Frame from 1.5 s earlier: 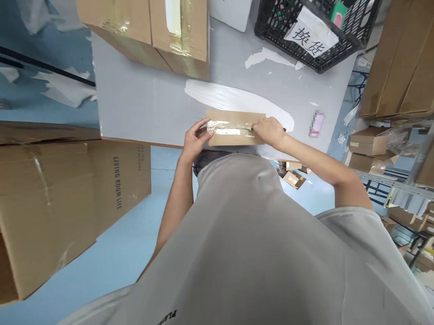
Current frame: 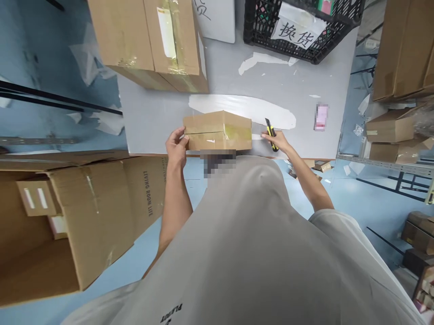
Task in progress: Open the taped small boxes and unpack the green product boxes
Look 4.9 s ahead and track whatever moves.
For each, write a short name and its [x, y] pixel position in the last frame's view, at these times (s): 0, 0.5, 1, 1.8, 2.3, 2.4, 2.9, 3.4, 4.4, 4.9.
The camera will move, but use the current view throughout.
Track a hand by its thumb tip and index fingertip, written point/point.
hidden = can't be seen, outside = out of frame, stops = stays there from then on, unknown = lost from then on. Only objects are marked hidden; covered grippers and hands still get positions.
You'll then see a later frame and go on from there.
small taped cardboard box: [218, 132] [237, 128] [252, 126] [255, 123] [255, 121] [255, 122] [253, 125] [251, 121] stops
black and yellow utility knife: [271, 135] [271, 119] [281, 116] [245, 139] [240, 135] [239, 136] [244, 149] [282, 126] [274, 122] [277, 127]
left hand: [190, 133]/[186, 128] [213, 136]/[208, 127] [231, 115]/[229, 115] [237, 121]/[231, 117] [236, 122]/[232, 117] [236, 122]/[232, 117] [235, 120]/[230, 117] [274, 127]/[271, 114] [275, 127]/[272, 115] [272, 125]/[270, 116]
right hand: [257, 135]/[264, 137] [253, 123]/[263, 127] [268, 117]/[274, 121] [243, 141]/[242, 143] [241, 141]/[241, 142] [242, 143]/[242, 144] [251, 156]/[248, 157] [279, 129]/[279, 126] [271, 126]/[272, 125] [279, 133]/[278, 131]

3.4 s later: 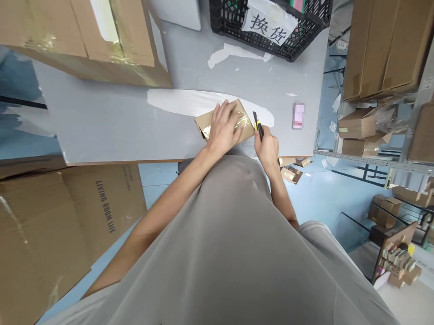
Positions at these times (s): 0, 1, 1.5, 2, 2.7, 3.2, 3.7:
black and yellow utility knife: [259, 127] [250, 124] [253, 129] [250, 124] [252, 124] [256, 138] [264, 131]
left hand: [249, 129]/[247, 115] [251, 128]/[248, 116] [248, 127]/[246, 116] [248, 128]/[246, 117] [247, 129]/[246, 120] [248, 130]/[245, 121] [220, 145]/[188, 124]
right hand: [255, 130]/[256, 127] [246, 128]/[248, 127] [255, 135]/[254, 133] [249, 130]/[251, 126] [255, 130]/[253, 131] [259, 145]/[256, 143] [259, 127]/[259, 132]

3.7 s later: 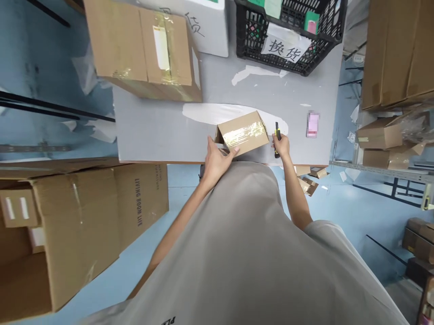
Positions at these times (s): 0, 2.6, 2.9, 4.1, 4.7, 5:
small taped cardboard box: [242, 135] [232, 138] [232, 140] [233, 139] [233, 137] [236, 136]
black and yellow utility knife: [277, 138] [273, 130] [276, 138] [278, 145] stops
left hand: [236, 149]/[211, 131] [212, 140]/[208, 135] [214, 149]/[202, 136] [225, 152]/[227, 150] [220, 155]/[205, 142] [224, 143]/[220, 134]
right hand: [273, 134]/[273, 139] [269, 126]/[267, 130] [275, 141]/[278, 135] [247, 120]/[245, 114] [254, 149]/[265, 129] [255, 152]/[259, 134]

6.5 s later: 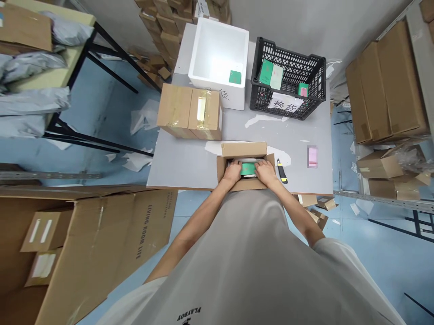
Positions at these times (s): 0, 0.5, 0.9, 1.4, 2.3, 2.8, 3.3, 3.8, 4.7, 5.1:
green product box with pink picture: [248, 169] [247, 166] [250, 159] [251, 152] [251, 156] [248, 159] [255, 173] [239, 150] [253, 149] [254, 148]
left hand: [237, 175]/[241, 166] [231, 176]/[235, 162] [241, 174]/[239, 162] [238, 167]/[238, 162] [237, 169]/[236, 165] [244, 170]/[233, 145] [244, 181]/[258, 160] [242, 149]/[230, 138] [238, 156]/[228, 151] [237, 159]/[236, 154]
right hand: [257, 168]/[255, 166] [264, 158]/[264, 158] [265, 138]/[262, 137] [265, 133]/[258, 136] [265, 135]/[256, 137] [258, 137]/[249, 145] [245, 161]/[240, 166] [244, 164]/[255, 145] [255, 159]/[259, 146] [257, 159]/[259, 147]

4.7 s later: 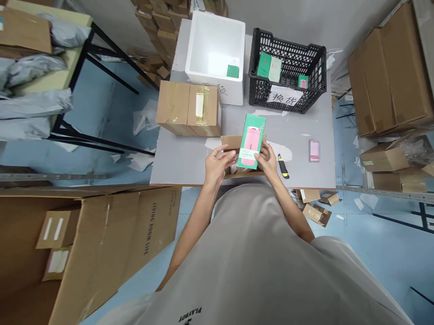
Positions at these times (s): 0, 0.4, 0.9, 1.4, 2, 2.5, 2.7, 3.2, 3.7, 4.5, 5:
green product box with pink picture: [252, 142] [253, 141] [253, 140] [244, 141] [247, 143] [248, 142] [252, 143] [243, 142] [249, 144] [247, 148] [233, 156]
left hand: [237, 151]/[227, 146] [236, 154]/[235, 149] [243, 164]/[246, 158] [245, 166]/[235, 157] [242, 162]/[239, 156] [249, 164]/[238, 152] [241, 160]/[234, 152] [244, 163]/[235, 154] [241, 165]/[235, 155] [239, 170]/[236, 163] [235, 184]/[226, 173]
right hand: [254, 153]/[258, 140] [256, 152]/[258, 141] [260, 149]/[254, 141] [241, 151]/[257, 138] [248, 151]/[255, 137] [245, 152]/[259, 134] [252, 149]/[258, 137] [246, 151]/[254, 136] [252, 151]/[257, 136] [251, 156]/[255, 140] [234, 173]/[252, 146]

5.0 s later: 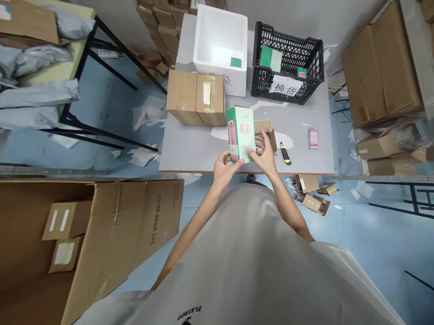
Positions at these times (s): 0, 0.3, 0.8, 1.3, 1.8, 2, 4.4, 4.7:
green product box with pink picture: [241, 135] [243, 146] [235, 170] [234, 174] [232, 167] [234, 165] [226, 190] [241, 174]
left hand: [245, 159]/[235, 152] [234, 169]/[229, 161] [238, 192]/[229, 183] [227, 198]/[230, 187] [234, 190]/[222, 178] [226, 185]/[225, 177] unknown
right hand: [244, 148]/[258, 127] [237, 157]/[250, 136] [231, 185]/[248, 155] [237, 179]/[248, 155] [228, 171]/[249, 147] [234, 168]/[250, 146] [219, 211]/[220, 204] [238, 185]/[247, 175]

